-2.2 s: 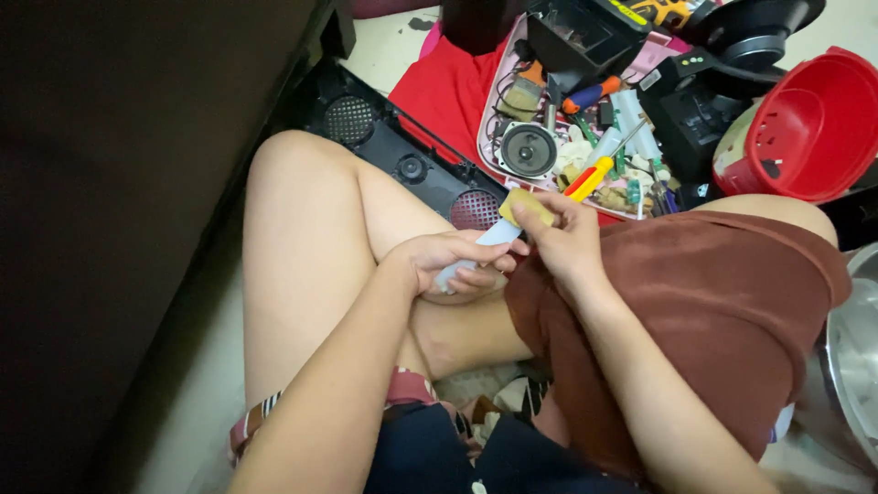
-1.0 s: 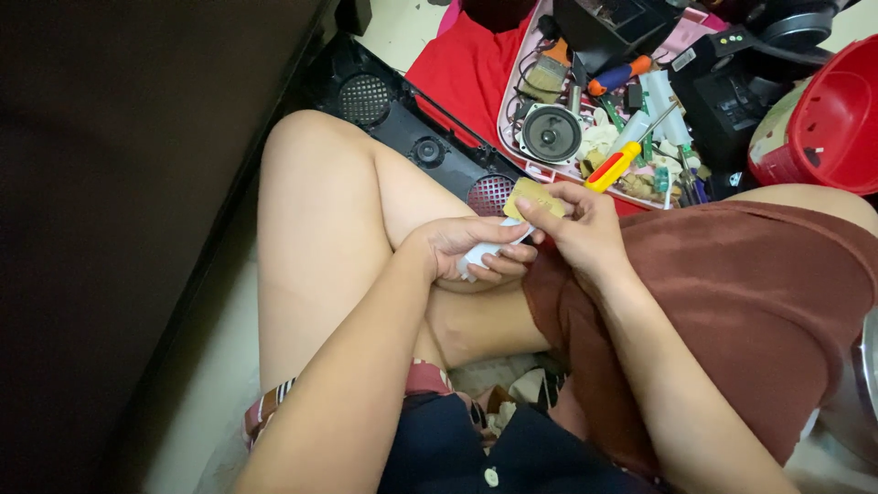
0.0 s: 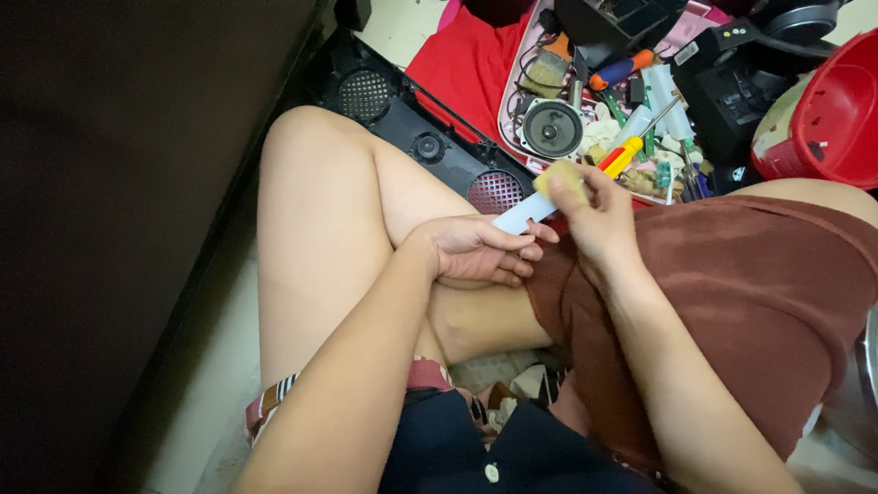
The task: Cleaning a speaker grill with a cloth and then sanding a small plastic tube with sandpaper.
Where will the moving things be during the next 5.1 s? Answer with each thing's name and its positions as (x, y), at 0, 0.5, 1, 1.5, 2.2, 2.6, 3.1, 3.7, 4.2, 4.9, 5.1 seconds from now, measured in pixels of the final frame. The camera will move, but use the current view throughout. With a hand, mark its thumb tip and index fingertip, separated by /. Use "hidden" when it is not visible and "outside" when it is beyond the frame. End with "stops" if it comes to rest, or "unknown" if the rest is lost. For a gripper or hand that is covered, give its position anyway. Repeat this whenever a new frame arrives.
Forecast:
yellow piece of sandpaper: (560, 182) (551, 187) (527, 201) (563, 175) (572, 173) (571, 176) (537, 192) (540, 193) (545, 194) (552, 188) (570, 182)
left hand: (531, 240)/(545, 235) (528, 247)/(541, 231) (524, 250)/(540, 232) (528, 237)/(539, 230) (518, 193)/(549, 231) (516, 190)/(555, 229) (495, 175)/(544, 228) (498, 173)/(546, 233) (523, 255)/(536, 244) (520, 265)/(538, 241) (519, 266)/(538, 240)
right hand: (555, 179)/(565, 163) (535, 188)/(551, 163) (518, 202)/(551, 164) (557, 165)/(555, 162) (573, 160)/(572, 172) (572, 165)/(572, 168) (529, 193)/(559, 155) (530, 190)/(558, 160) (520, 193)/(552, 168) (537, 181)/(560, 179) (552, 166)/(563, 176)

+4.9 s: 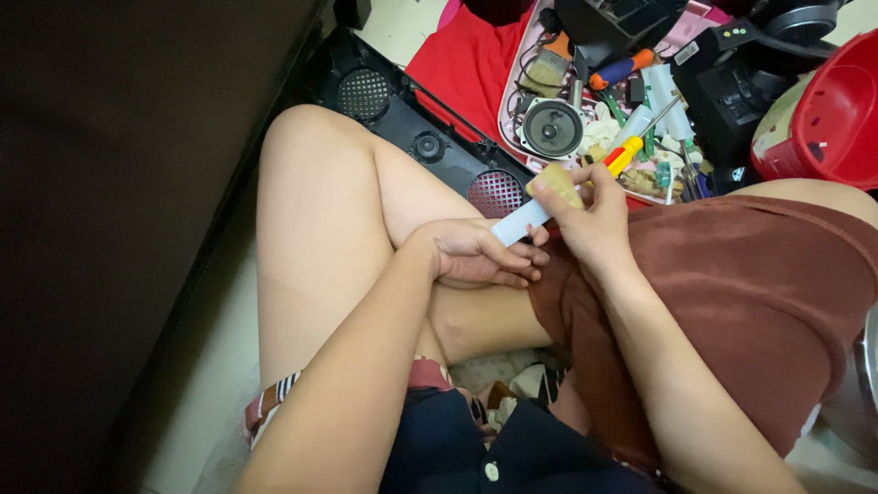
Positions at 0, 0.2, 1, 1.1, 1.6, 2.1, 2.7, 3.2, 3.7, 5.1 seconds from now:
small white plastic tube: (532, 213) (533, 214) (536, 218) (538, 218) (531, 212) (534, 207) (509, 165) (507, 174) (506, 181) (538, 201)
yellow piece of sandpaper: (554, 188) (572, 182) (561, 187) (583, 181) (559, 186) (570, 174) (560, 190) (522, 215) (530, 211) (534, 210)
left hand: (523, 266)/(540, 242) (522, 267)/(540, 240) (525, 263)/(552, 235) (524, 263)/(554, 238) (522, 256)/(548, 232) (526, 250)/(549, 234) (507, 178)/(551, 196) (509, 183)/(547, 208) (517, 212)/(541, 201) (525, 226)/(541, 240)
right hand: (539, 181)/(562, 179) (555, 167)/(566, 176) (544, 181)/(579, 181) (574, 169)/(584, 179) (534, 179)/(544, 177) (566, 165)/(566, 153) (562, 168)/(570, 168) (513, 203)/(527, 196) (518, 198)/(537, 182) (518, 192)/(528, 182)

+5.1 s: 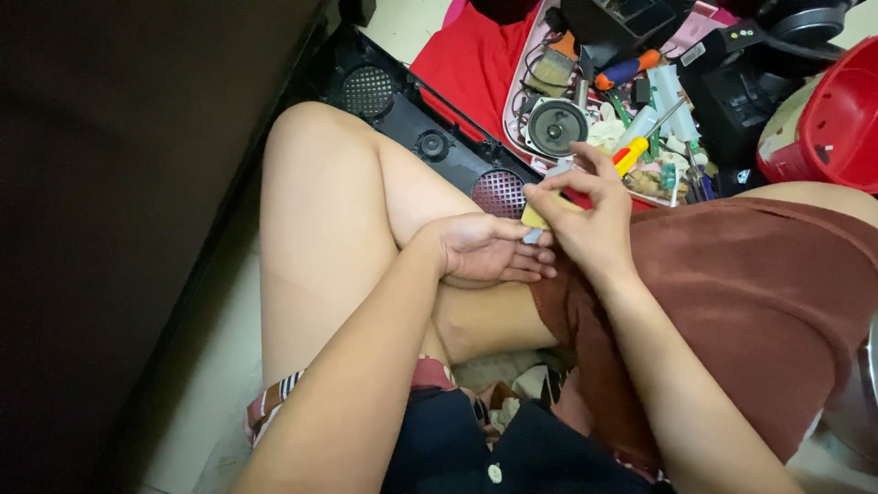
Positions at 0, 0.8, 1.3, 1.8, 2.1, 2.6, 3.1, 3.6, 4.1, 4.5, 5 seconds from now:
small white plastic tube: (547, 200) (559, 221) (552, 214) (549, 208) (543, 216) (524, 227) (526, 226) (531, 214) stops
yellow piece of sandpaper: (543, 210) (591, 188) (580, 176) (570, 182) (572, 177) (553, 186) (558, 184) (583, 172) (559, 191) (550, 203) (556, 190)
left hand: (533, 226)/(549, 240) (538, 235)/(554, 252) (532, 231)/(561, 224) (538, 229)/(560, 238) (536, 239)/(564, 242) (537, 218)/(534, 239) (535, 203)/(547, 215) (535, 194)/(571, 201) (526, 187)/(551, 229) (528, 190)/(547, 237) (533, 194)/(562, 214)
right hand: (528, 190)/(538, 181) (574, 178)/(584, 169) (591, 162)/(589, 157) (571, 163)/(576, 155) (576, 156)/(576, 153) (557, 167)/(564, 168) (557, 169)/(572, 164) (602, 163)/(615, 171) (559, 174)/(565, 171) (544, 183)/(554, 180) (558, 178)/(562, 175)

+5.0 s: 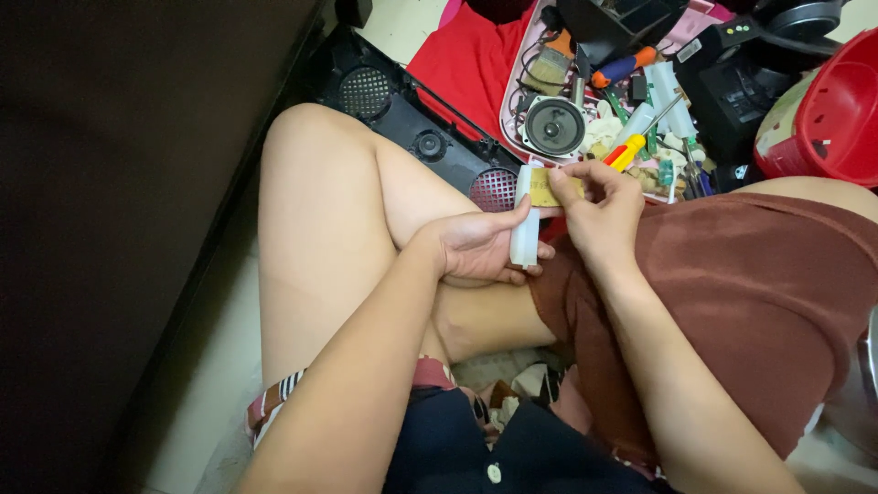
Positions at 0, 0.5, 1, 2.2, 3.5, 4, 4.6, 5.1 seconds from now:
small white plastic tube: (525, 215) (523, 215) (530, 224) (536, 225) stops
yellow piece of sandpaper: (553, 188) (545, 246) (558, 219) (553, 228) (563, 237) (561, 236) (557, 226) (562, 244)
left hand: (531, 192)/(559, 212) (529, 191)/(554, 234) (532, 233)/(556, 225) (531, 230)/(556, 238) (535, 232)/(558, 246) (535, 234)/(560, 237) stops
right hand: (555, 177)/(559, 173) (541, 237)/(539, 227) (548, 214)/(551, 199) (552, 216)/(553, 197) (562, 227)/(566, 227) (554, 224)/(560, 214) (557, 202)/(564, 185) (556, 217)/(549, 187)

